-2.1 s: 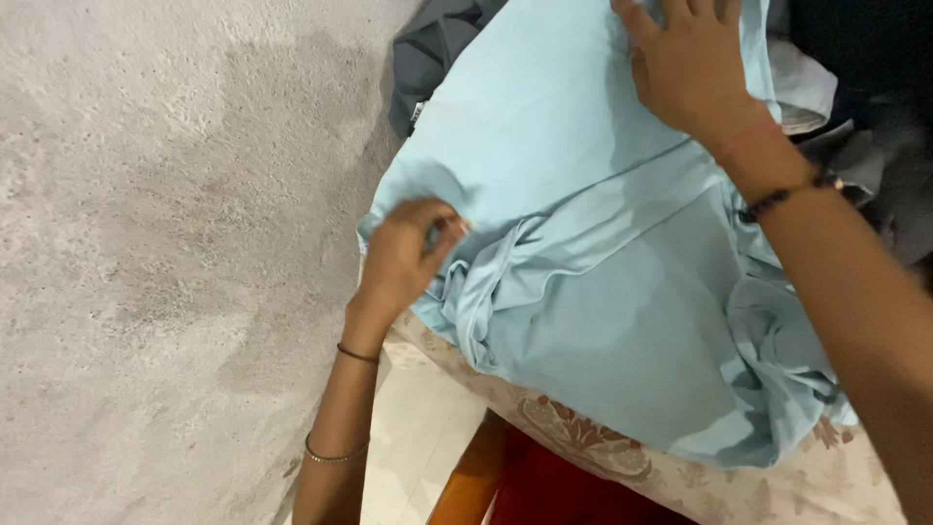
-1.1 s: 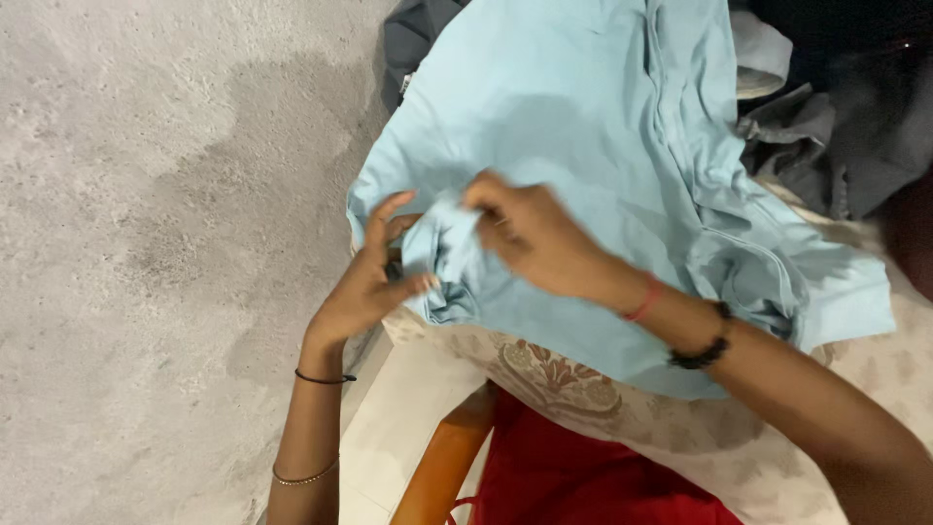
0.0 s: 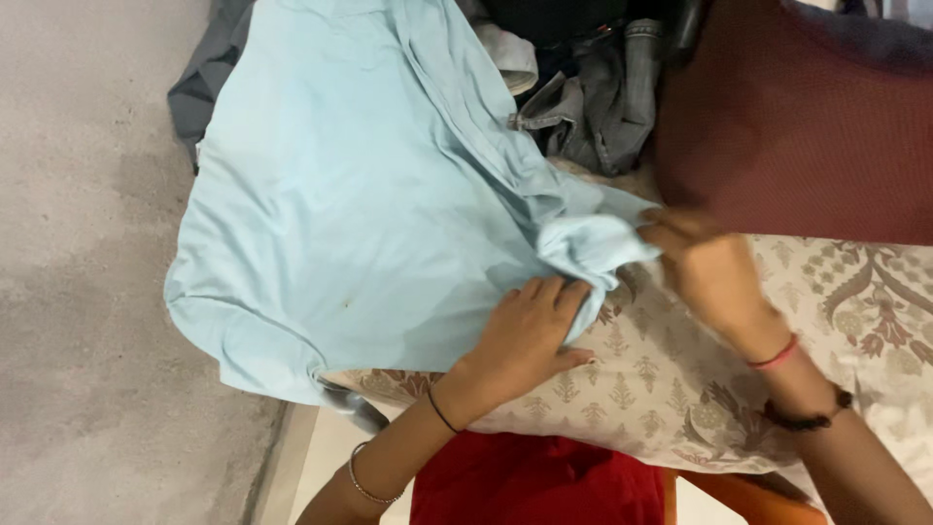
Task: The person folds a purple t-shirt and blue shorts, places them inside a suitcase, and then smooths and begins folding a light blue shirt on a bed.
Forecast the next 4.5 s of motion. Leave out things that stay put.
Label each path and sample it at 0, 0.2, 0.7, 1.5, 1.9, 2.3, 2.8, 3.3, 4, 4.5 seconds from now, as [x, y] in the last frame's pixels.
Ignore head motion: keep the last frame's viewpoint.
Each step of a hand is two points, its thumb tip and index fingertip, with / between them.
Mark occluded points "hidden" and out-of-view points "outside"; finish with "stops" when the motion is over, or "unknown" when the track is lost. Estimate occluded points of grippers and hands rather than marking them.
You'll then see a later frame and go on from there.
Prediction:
light blue long-sleeved shirt: [379, 219] [402, 223] [432, 235] [420, 260] [388, 223] [371, 221] [392, 222] [361, 234] [384, 250] [392, 250]
left hand: [583, 358]/[579, 292] [612, 352]/[622, 285] [684, 446]/[707, 433] [277, 1]/outside outside [233, 4]/[211, 12] [208, 234]/[186, 228] [100, 333]/[91, 340] [309, 262]/[311, 241] [345, 93]/[366, 68]
right hand: [671, 244]/[647, 227] [744, 226]/[722, 201] [772, 188]/[776, 179] [558, 94]/[535, 80] outside outside [249, 42]/[224, 29] unknown

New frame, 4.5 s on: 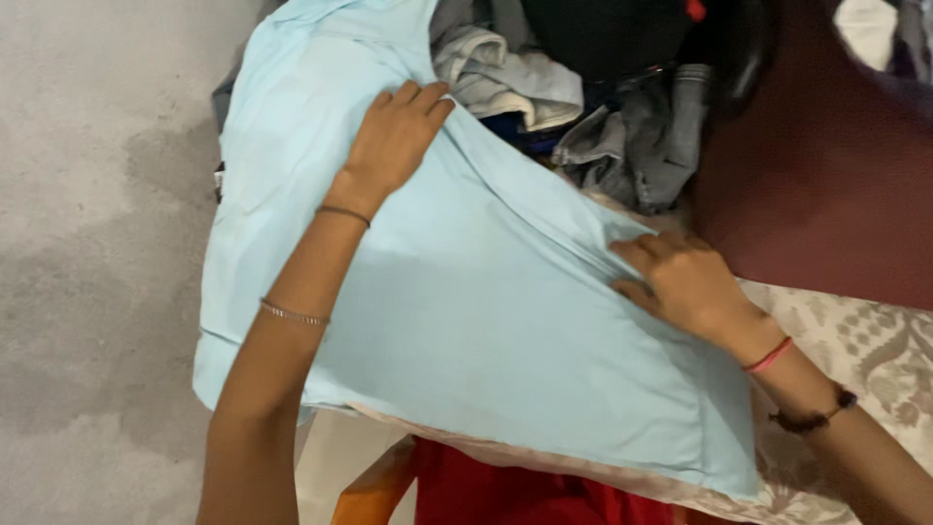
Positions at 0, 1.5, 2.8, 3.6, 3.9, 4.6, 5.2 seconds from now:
light blue long-sleeved shirt: [452, 284] [474, 275] [474, 242] [479, 255] [485, 263] [487, 274] [467, 253]
left hand: [420, 129]/[443, 108] [563, 173]/[558, 126] [683, 343]/[699, 290] [687, 355]/[696, 297] [661, 378]/[678, 317] [430, 273]/[415, 225] [338, 261]/[306, 221]
right hand: [619, 280]/[618, 243] [663, 166]/[683, 128] [746, 325]/[765, 298] [746, 414]/[735, 354] [733, 366]/[745, 312] [582, 310]/[561, 259] [465, 359]/[429, 315]

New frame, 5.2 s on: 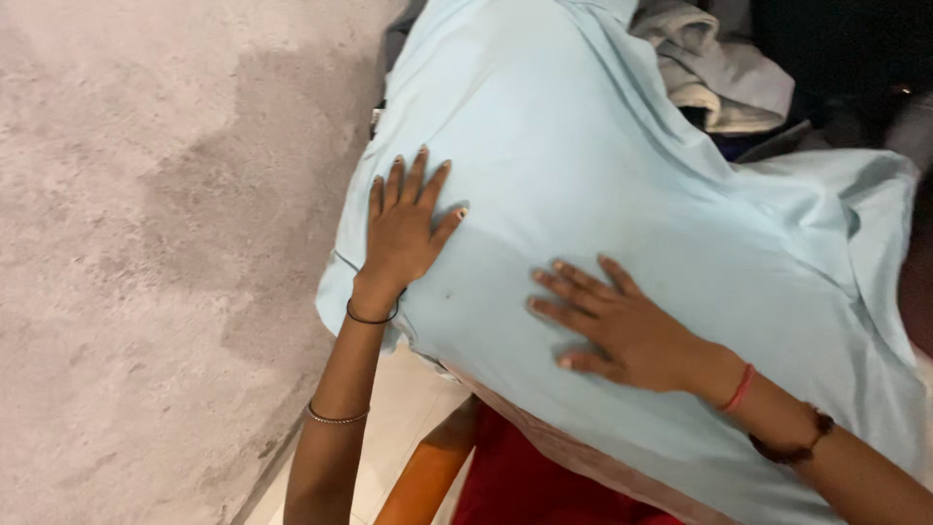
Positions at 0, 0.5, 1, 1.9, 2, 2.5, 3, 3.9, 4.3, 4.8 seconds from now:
light blue long-sleeved shirt: [598, 248] [599, 228] [605, 231] [581, 215] [582, 212] [596, 254] [593, 291] [601, 294] [603, 304] [612, 297]
left hand: [460, 211]/[442, 161] [435, 159]/[415, 121] [494, 68]/[462, 31] [461, 40]/[469, 35] [451, 31]/[464, 35] [462, 67]/[461, 28] [450, 55]/[448, 19] [415, 60]/[404, 33] [425, 53]/[414, 45] [404, 29]/[398, 30]
right hand: [560, 356]/[536, 298] [536, 259]/[519, 216] [613, 56]/[619, 4] outside outside [521, 201]/[503, 148] [583, 240]/[536, 195] [512, 210]/[488, 189] [513, 234]/[484, 217] [625, 164]/[627, 141]

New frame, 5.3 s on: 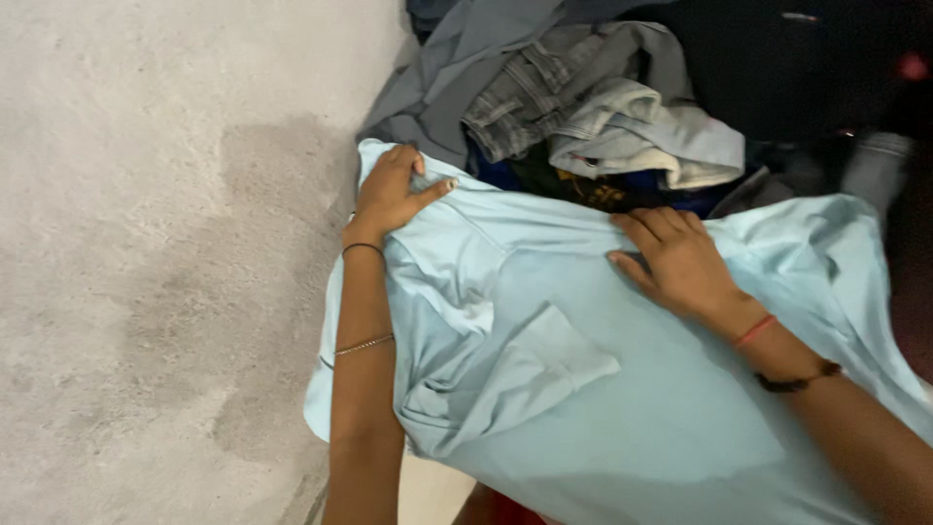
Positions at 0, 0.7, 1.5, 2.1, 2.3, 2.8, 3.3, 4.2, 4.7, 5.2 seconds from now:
light blue long-sleeved shirt: [598, 357] [634, 368] [636, 394] [658, 391] [650, 388] [645, 389] [641, 381] [609, 369] [602, 358] [633, 367]
left hand: [451, 185]/[416, 177] [528, 259]/[538, 230] [560, 282]/[552, 264] outside/[907, 258] outside/[921, 252] [898, 334]/[925, 300] outside [795, 343]/[833, 313] [769, 361]/[796, 312] [614, 358]/[610, 292]
right hand: [614, 257]/[616, 217] [812, 248]/[810, 189] [869, 348]/[868, 328] [918, 354]/outside [905, 340]/outside outside outside [858, 368]/[866, 323] [794, 407]/[809, 354] [712, 421]/[713, 352]

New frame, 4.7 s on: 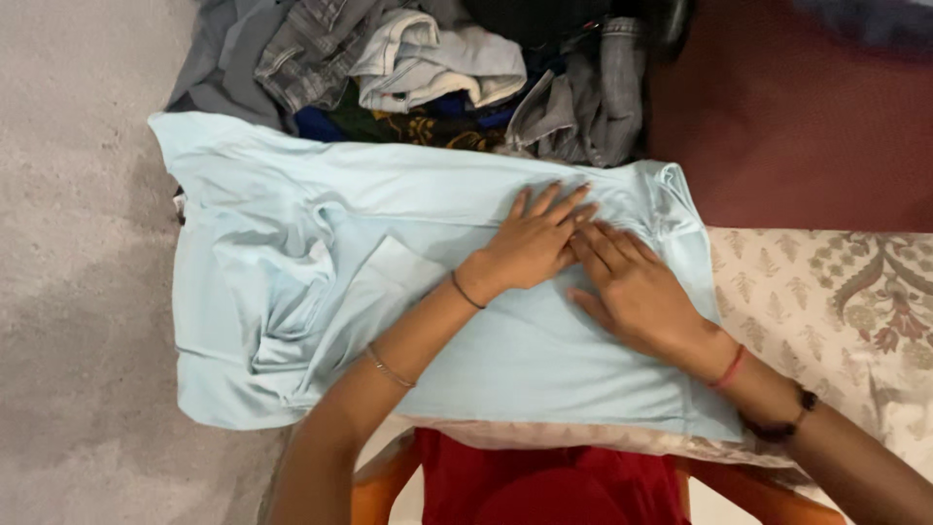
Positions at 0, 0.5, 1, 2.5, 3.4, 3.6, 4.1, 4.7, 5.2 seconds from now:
light blue long-sleeved shirt: [437, 292] [455, 291] [425, 288] [410, 301] [430, 297] [436, 293] [444, 290] [438, 302] [435, 303]
left hand: [578, 255]/[590, 207] [436, 287]/[427, 230] [303, 316]/[279, 262] [208, 262]/[224, 246] [225, 154]/[198, 171] [218, 125]/[190, 152] [218, 121]/[192, 138] [335, 262]/[331, 253] [404, 217]/[397, 194]
right hand: [587, 286]/[592, 238] [524, 317]/[518, 258] [430, 336]/[398, 297] [246, 328]/[259, 315] [442, 162]/[427, 169] [449, 165]/[439, 173] [442, 191]/[454, 164] [455, 192]/[453, 178] [454, 213]/[464, 178]

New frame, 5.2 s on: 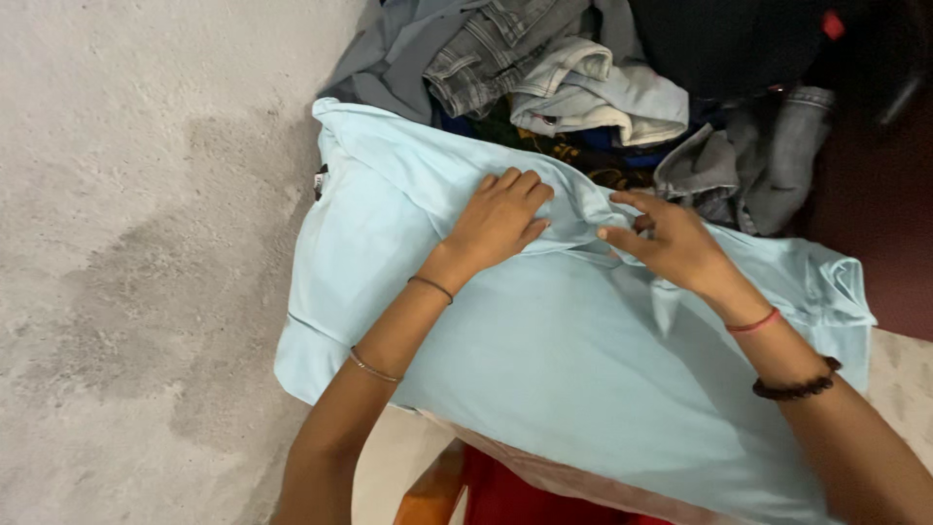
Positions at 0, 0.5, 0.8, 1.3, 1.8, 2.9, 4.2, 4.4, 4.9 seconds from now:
light blue long-sleeved shirt: [554, 321] [558, 319] [567, 328] [561, 332] [578, 338] [569, 321] [529, 301] [516, 305] [515, 310]
left hand: [544, 226]/[543, 202] [552, 239]/[562, 185] [576, 242]/[590, 195] [712, 252]/[716, 232] [772, 316]/[778, 279] [680, 317]/[706, 279] [366, 277]/[337, 241] [358, 284]/[338, 246] [349, 297]/[364, 281]
right hand: [605, 236]/[616, 202] [762, 260]/[758, 232] [766, 256]/[769, 229] [778, 296]/[797, 266] [858, 263]/[893, 246] [778, 309]/[776, 277] [431, 363]/[407, 311] [395, 425]/[354, 379] [350, 421]/[331, 413]

